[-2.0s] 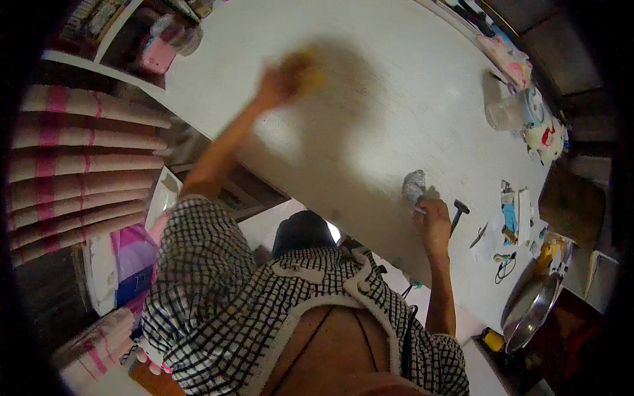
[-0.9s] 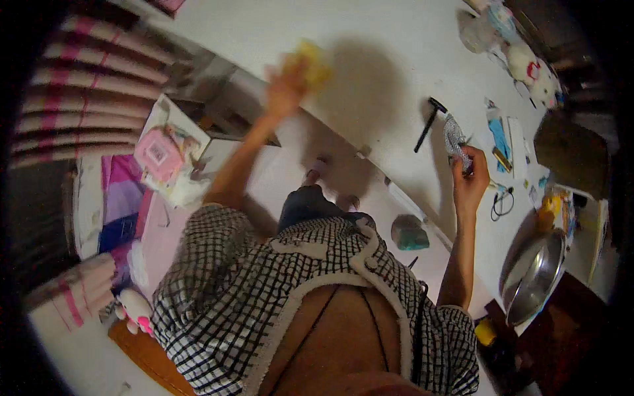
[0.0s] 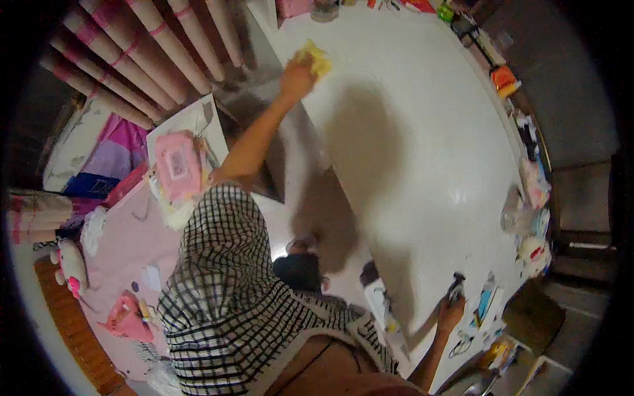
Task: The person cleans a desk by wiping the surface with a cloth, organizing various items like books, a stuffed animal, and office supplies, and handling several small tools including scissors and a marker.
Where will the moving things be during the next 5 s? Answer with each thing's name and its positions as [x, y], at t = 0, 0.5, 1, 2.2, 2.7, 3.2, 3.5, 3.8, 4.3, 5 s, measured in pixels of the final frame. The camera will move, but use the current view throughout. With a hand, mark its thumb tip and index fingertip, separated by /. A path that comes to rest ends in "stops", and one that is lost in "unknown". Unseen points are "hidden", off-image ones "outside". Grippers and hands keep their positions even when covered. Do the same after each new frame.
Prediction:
yellow cleaning cloth: [314, 59] [293, 76] [385, 226] [298, 57] [376, 161] [431, 152] [461, 154] [461, 257] [471, 144] [500, 162]
crumpled gray plastic bag: [455, 291] [448, 297] [441, 298] [454, 279] [468, 264] [485, 278] [473, 276] [488, 268] [480, 235] [473, 250]
small black hammer: [458, 280] [450, 285] [445, 281] [459, 270] [469, 253] [487, 265] [475, 264] [490, 256] [482, 227] [466, 239]
clear bottle with blue lid: [523, 220] [523, 220] [523, 220] [523, 220] [523, 220] [523, 220] [523, 220] [523, 220] [523, 220] [528, 170]
left hand: [315, 76]/[312, 59] [294, 79]/[286, 75] [383, 230]/[372, 219] [296, 56]/[292, 54] [379, 169]/[374, 161] [421, 188]/[432, 179] [454, 167]/[464, 158] [445, 253]/[460, 252] [469, 155]/[475, 143] [493, 169]/[502, 164]
right hand: [448, 298]/[458, 292] [440, 303]/[452, 296] [443, 296]/[455, 286] [451, 291]/[462, 289] [461, 271]/[472, 266] [476, 288]/[485, 286] [462, 284]/[472, 281] [473, 280]/[482, 276] [467, 248]/[484, 243] [532, 192]/[554, 181]

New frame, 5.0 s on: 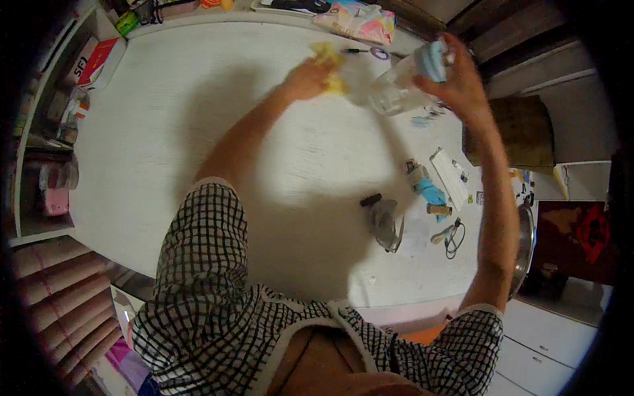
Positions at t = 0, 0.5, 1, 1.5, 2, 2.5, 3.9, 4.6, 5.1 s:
yellow cleaning cloth: [329, 67] [375, 181] [328, 114] [321, 103] [359, 92] [332, 85] [340, 98] stops
clear bottle with blue lid: [410, 79] [475, 109] [519, 84] [436, 29] [455, 23] stops
white plush rabbit: [441, 79] [441, 79] [441, 79] [441, 79] [479, 81] [462, 72] [110, 19] outside outside
left hand: [327, 82]/[334, 65] [357, 197]/[376, 176] [320, 134]/[329, 108] [313, 118]/[325, 94] [326, 109]/[338, 84] [322, 106]/[330, 76] [98, 26]/[81, 37] outside [152, 0]/[144, 2]
right hand: [417, 77]/[443, 33] [480, 109]/[505, 71] [510, 75]/[536, 62] [415, 18]/[430, 1] [457, 68]/[459, 56] [470, 62]/[469, 66] [343, 52]/[343, 31] [411, 204]/[413, 199] [366, 147]/[374, 127]

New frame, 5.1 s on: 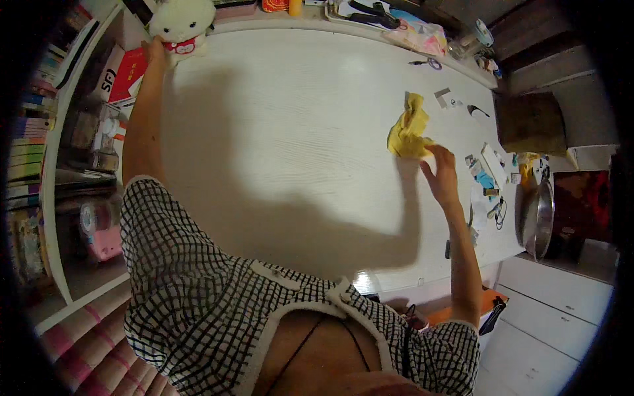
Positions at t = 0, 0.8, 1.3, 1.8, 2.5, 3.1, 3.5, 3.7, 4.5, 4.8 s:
yellow cleaning cloth: [409, 133] [376, 120] [281, 69] [409, 95] [429, 172] [402, 225] [433, 256] [432, 243] [487, 257] [487, 257]
crumpled gray plastic bag: [471, 236] [471, 236] [471, 236] [471, 236] [471, 236] [471, 236] [475, 225] [483, 214] [477, 245] [465, 251]
small black hammer: [449, 248] [449, 248] [449, 248] [449, 248] [449, 248] [449, 248] [465, 236] [471, 232] [528, 240] [545, 269]
white plush rabbit: [182, 25] [189, 14] [174, 22] [184, 22] [199, 18] [231, 52] stops
left hand: [161, 34]/[148, 37] [206, 18]/[164, 9] [186, 22]/[140, 33] [199, 23]/[148, 33] [243, 37]/[195, 15] [437, 225]/[457, 207] [456, 212]/[466, 204] [469, 203]/[472, 188] [462, 222]/[459, 210] [448, 225]/[441, 215]
right hand: [426, 160]/[430, 144] [399, 103]/[398, 96] [264, 93]/[258, 73] [383, 93]/[396, 80] [397, 173]/[416, 157] [371, 250]/[378, 225] [408, 278]/[411, 257] [417, 266]/[416, 254] [523, 239]/[522, 234] [557, 250]/[549, 247]

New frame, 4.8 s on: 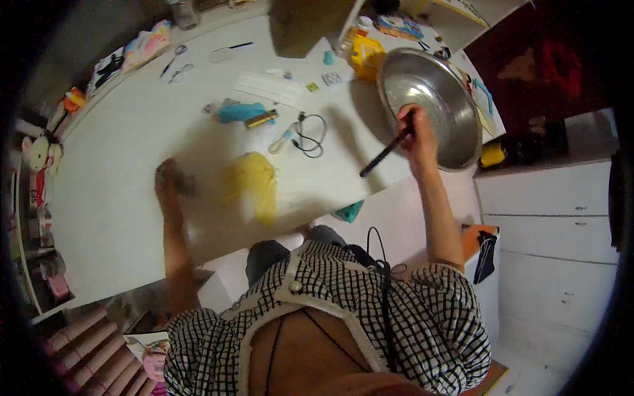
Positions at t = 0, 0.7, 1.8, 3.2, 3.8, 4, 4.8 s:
yellow cleaning cloth: [253, 182] [253, 182] [253, 182] [253, 182] [191, 164] [206, 166] [210, 181]
crumpled gray plastic bag: [179, 180] [231, 277] [265, 294] [166, 223] [118, 183] [121, 199] [121, 199]
small black hammer: [388, 149] [343, 220] hidden hidden hidden hidden hidden
yellow and black lighter: [261, 119] [261, 119] [261, 119] [261, 119] [261, 119] [261, 119] [214, 104]
left hand: [172, 164]/[175, 158] [222, 275]/[216, 262] [254, 290]/[251, 282] [167, 230]/[172, 210] [120, 191]/[108, 176] [136, 164]/[121, 141] [194, 121]/[198, 107]
right hand: [421, 107]/[400, 112] [340, 222]/[335, 216] [323, 185]/[322, 176] [327, 240]/[323, 237] [182, 189]/[166, 181] [196, 190]/[180, 182] [199, 93]/[193, 83]

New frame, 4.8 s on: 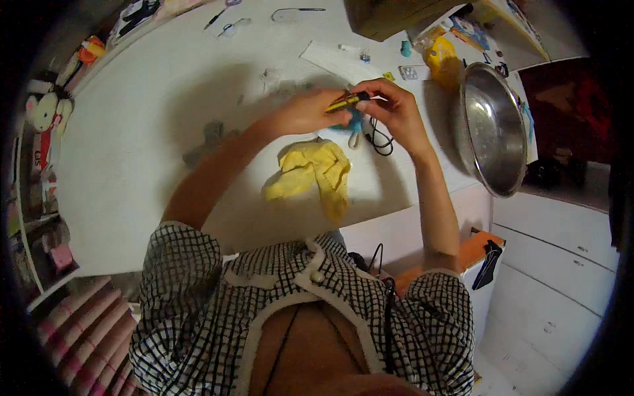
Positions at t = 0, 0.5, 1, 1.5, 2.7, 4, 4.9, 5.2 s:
yellow and black lighter: [347, 101] [207, 164] [267, 214] [219, 234] hidden hidden [380, 53] [365, 56]
blue cloth: [352, 120] [348, 111] [440, 120] [378, 105] [264, 188] [393, 90] [446, 76] [468, 106]
long flat white box: [337, 63] [337, 63] [337, 63] [333, 71] [141, 339] hidden hidden hidden
small crumpled white wrapper: hidden hidden hidden hidden hidden hidden [423, 51] [455, 90]
left hand: [342, 119]/[345, 103] [224, 157]/[231, 159] [291, 192]/[292, 187] [241, 214]/[253, 203] [149, 331]/[140, 335] [160, 312]/[150, 309] [377, 62]/[370, 50] [363, 62]/[355, 54]
right hand: [365, 99]/[362, 84] [375, 101]/[373, 92] [410, 70]/[416, 66] [343, 69]/[355, 65] [245, 102]/[248, 105] [359, 58]/[358, 43] [430, 54]/[423, 49] [455, 83]/[453, 85]

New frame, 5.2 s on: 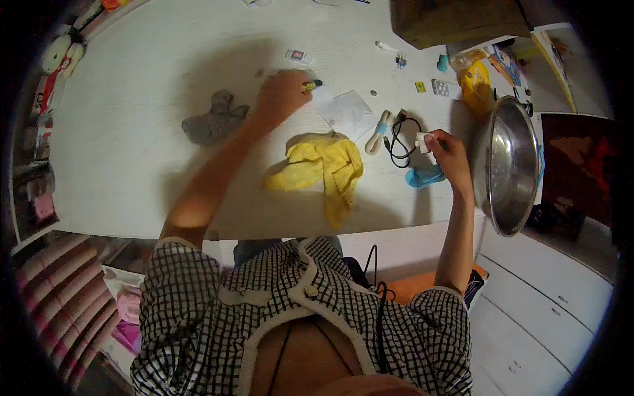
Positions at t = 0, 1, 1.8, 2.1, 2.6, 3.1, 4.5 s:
yellow and black lighter: [311, 86] [230, 84] [232, 147] [260, 141] [253, 135] [153, 181] [251, 69]
blue cloth: [425, 176] [434, 157] stops
white sheet of paper: [346, 113] [346, 113] [349, 113] [361, 140] [303, 173] [388, 15] [412, 99]
small gray sachet: hidden [295, 78] [369, 112] [396, 167] [387, 175] hidden hidden
black pen: [102, 98] [102, 98] [102, 98] [102, 98] [102, 98] [102, 98] [353, 2]
purple tape ring: [112, 80] [112, 80] [112, 80] [112, 80] [112, 80] [112, 80] [347, 20]
small scissors: outside outside outside outside outside outside [310, 16]
left hand: [309, 92]/[302, 82] [251, 83]/[251, 86] [248, 138]/[254, 143] [290, 148]/[306, 141] [295, 125]/[290, 111] [193, 151]/[202, 147] [298, 53]/[314, 46]
right hand: [427, 136]/[426, 137] [297, 78]/[306, 73] [373, 120]/[374, 105] [389, 175]/[380, 161] [354, 204]/[357, 182] [382, 15]/outside [381, 36]/[375, 43]

